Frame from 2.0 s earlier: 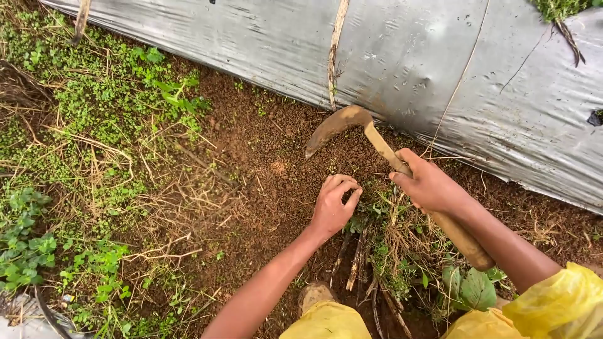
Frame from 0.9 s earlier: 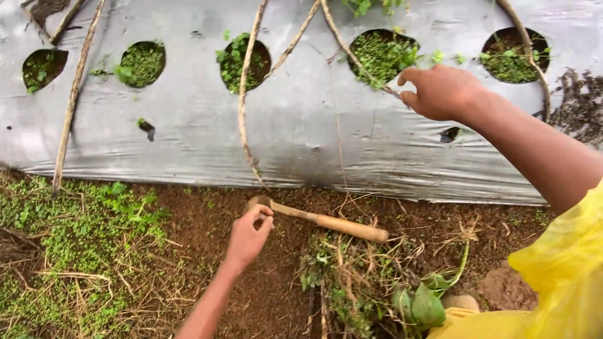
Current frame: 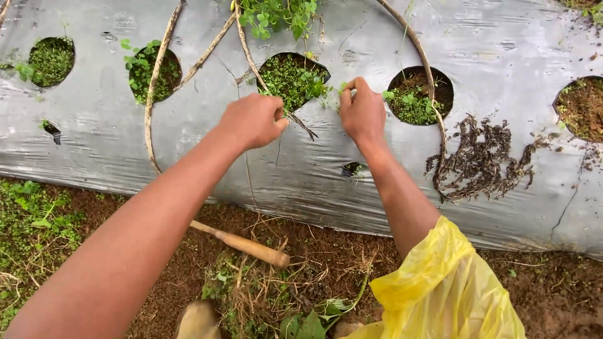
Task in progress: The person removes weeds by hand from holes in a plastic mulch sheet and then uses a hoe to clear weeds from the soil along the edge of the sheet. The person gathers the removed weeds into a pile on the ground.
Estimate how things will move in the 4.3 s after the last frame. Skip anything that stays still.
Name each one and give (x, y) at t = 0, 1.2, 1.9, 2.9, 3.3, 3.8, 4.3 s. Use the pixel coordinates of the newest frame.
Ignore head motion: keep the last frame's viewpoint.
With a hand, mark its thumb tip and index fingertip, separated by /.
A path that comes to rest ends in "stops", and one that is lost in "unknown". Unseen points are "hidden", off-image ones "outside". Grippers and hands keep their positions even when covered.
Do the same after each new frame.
long weed sprig with round leaves: (363, 94) (326, 113) (310, 135) (217, 195) stops
left hand: (283, 123)/(274, 123) (266, 84)/(261, 81) (292, 87)/(302, 66) (290, 134)/(292, 119) (275, 103)/(268, 84) (267, 93)/(266, 91) (264, 97)/(262, 93)
right hand: (348, 95)/(345, 95) (327, 80)/(326, 90) (308, 98)/(308, 105) (323, 100)/(323, 103) (279, 108)/(278, 71) (283, 99)/(282, 79) (293, 93)/(292, 101)

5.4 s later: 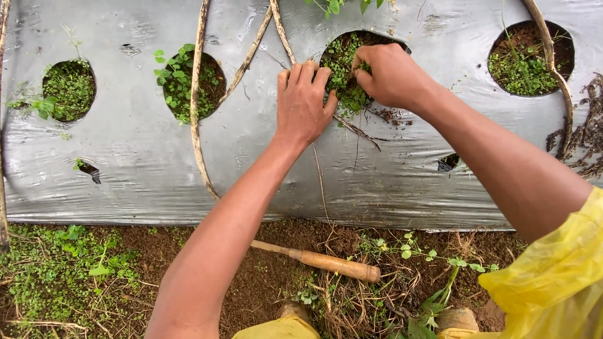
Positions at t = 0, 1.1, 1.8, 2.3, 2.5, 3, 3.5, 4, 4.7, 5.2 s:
small weed clump with soil: (359, 72) (352, 72) (326, 243) (326, 243) (326, 243) (326, 243) hidden hidden hidden hidden
small green weed tuft: hidden hidden (356, 103) (353, 96) (356, 94) (359, 87) (337, 248) hidden hidden hidden
left hand: (330, 89)/(327, 77) (340, 92)/(323, 58) (335, 91)/(324, 73) (330, 89)/(326, 91) stops
right hand: (361, 70)/(360, 78) (362, 66)/(359, 66) (365, 114)/(359, 99) (357, 101)/(364, 94) (368, 96)/(366, 95) (368, 89)/(366, 94) (373, 97)/(371, 89) (385, 88)/(383, 99) (350, 188)/(347, 188) (350, 107)/(351, 84)

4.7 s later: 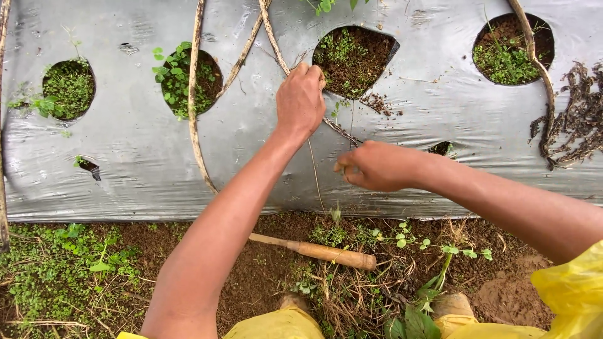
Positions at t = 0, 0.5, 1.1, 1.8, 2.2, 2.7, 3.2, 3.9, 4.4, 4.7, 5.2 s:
handful of small weeds: (344, 87) (339, 87) (362, 78) (370, 96) (356, 79) (371, 105) (361, 199) (334, 223) stops
left hand: (316, 79)/(323, 84) (319, 84)/(319, 86) (326, 98)/(323, 80) (298, 89)/(313, 88) (342, 76)/(342, 82) (360, 116)/(361, 118) (355, 213)/(353, 210) (348, 119)/(339, 105) (332, 96)/(316, 109) stops
right hand: (343, 176)/(340, 176) (342, 99)/(342, 77) (372, 79)/(368, 84) (363, 100)/(365, 74) (376, 88)/(376, 85) (377, 105)/(372, 115) (373, 204)/(378, 206) (358, 121)/(364, 116) (335, 62)/(355, 30) (345, 54)/(347, 48) (350, 51)/(349, 55)

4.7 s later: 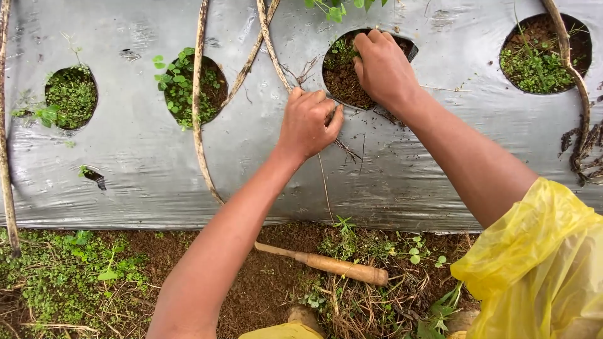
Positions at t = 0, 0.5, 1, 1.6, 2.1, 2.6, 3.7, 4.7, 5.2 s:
weed tuft with roots: (352, 53) (356, 59) (367, 110) hidden hidden hidden hidden hidden hidden
right hand: (358, 60)/(360, 53) (364, 59)/(362, 63) (378, 106)/(377, 112) (386, 98)/(387, 84) (377, 68)/(384, 80) (394, 57)/(398, 69) (387, 82)/(389, 94) (355, 105)/(354, 100) (336, 49)/(345, 41)

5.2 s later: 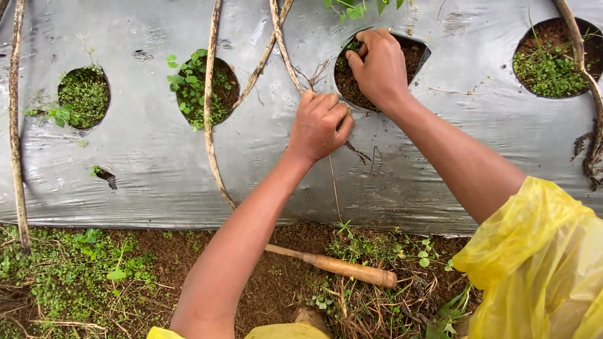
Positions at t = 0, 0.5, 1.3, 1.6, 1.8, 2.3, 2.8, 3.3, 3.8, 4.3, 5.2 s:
curved wooden stick: (581, 69) (581, 69) (581, 69) (581, 69) (581, 69) (581, 69) (581, 69) (581, 69) (581, 69) (581, 69) (519, 49)
left hand: (347, 108)/(339, 117) (346, 106)/(338, 119) (347, 109)/(339, 120) (349, 109)/(338, 122) (349, 111)/(338, 123) (349, 110)/(338, 122) (348, 108)/(339, 119) (348, 108)/(338, 119) (350, 110)/(339, 121) (348, 112)/(338, 122) (422, 110)/(420, 101)
right hand: (349, 52)/(358, 44) (354, 47)/(356, 57) (393, 95)/(393, 104) (386, 184)/(384, 188) (379, 187)/(379, 190) (383, 111)/(382, 98) (375, 89)/(374, 90) (361, 101)/(362, 100) (383, 134)/(380, 139) (412, 186)/(402, 180) (480, 140)/(476, 129)

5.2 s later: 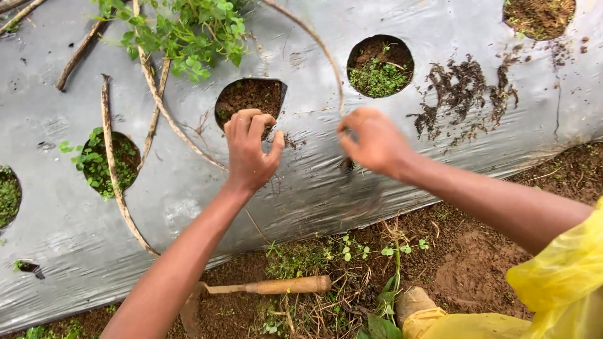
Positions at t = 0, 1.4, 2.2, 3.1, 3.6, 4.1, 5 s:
curved wooden stick: (334, 71) (316, 75) stops
clump of tiny-leaved weeds: (377, 79) (377, 79) (377, 79) (377, 79) (372, 76) (389, 48) hidden
left hand: (280, 132)/(274, 125) (357, 88)/(351, 88) (358, 87)/(354, 93) (363, 85)/(351, 103) (363, 85)/(352, 103) (362, 85)/(351, 101) (359, 77)/(350, 93)
right hand: (343, 141)/(341, 134) (377, 94)/(387, 70) (388, 73)/(387, 82) (377, 88)/(394, 60) (384, 94)/(379, 90) (396, 43)/(392, 47) (366, 81)/(368, 83)

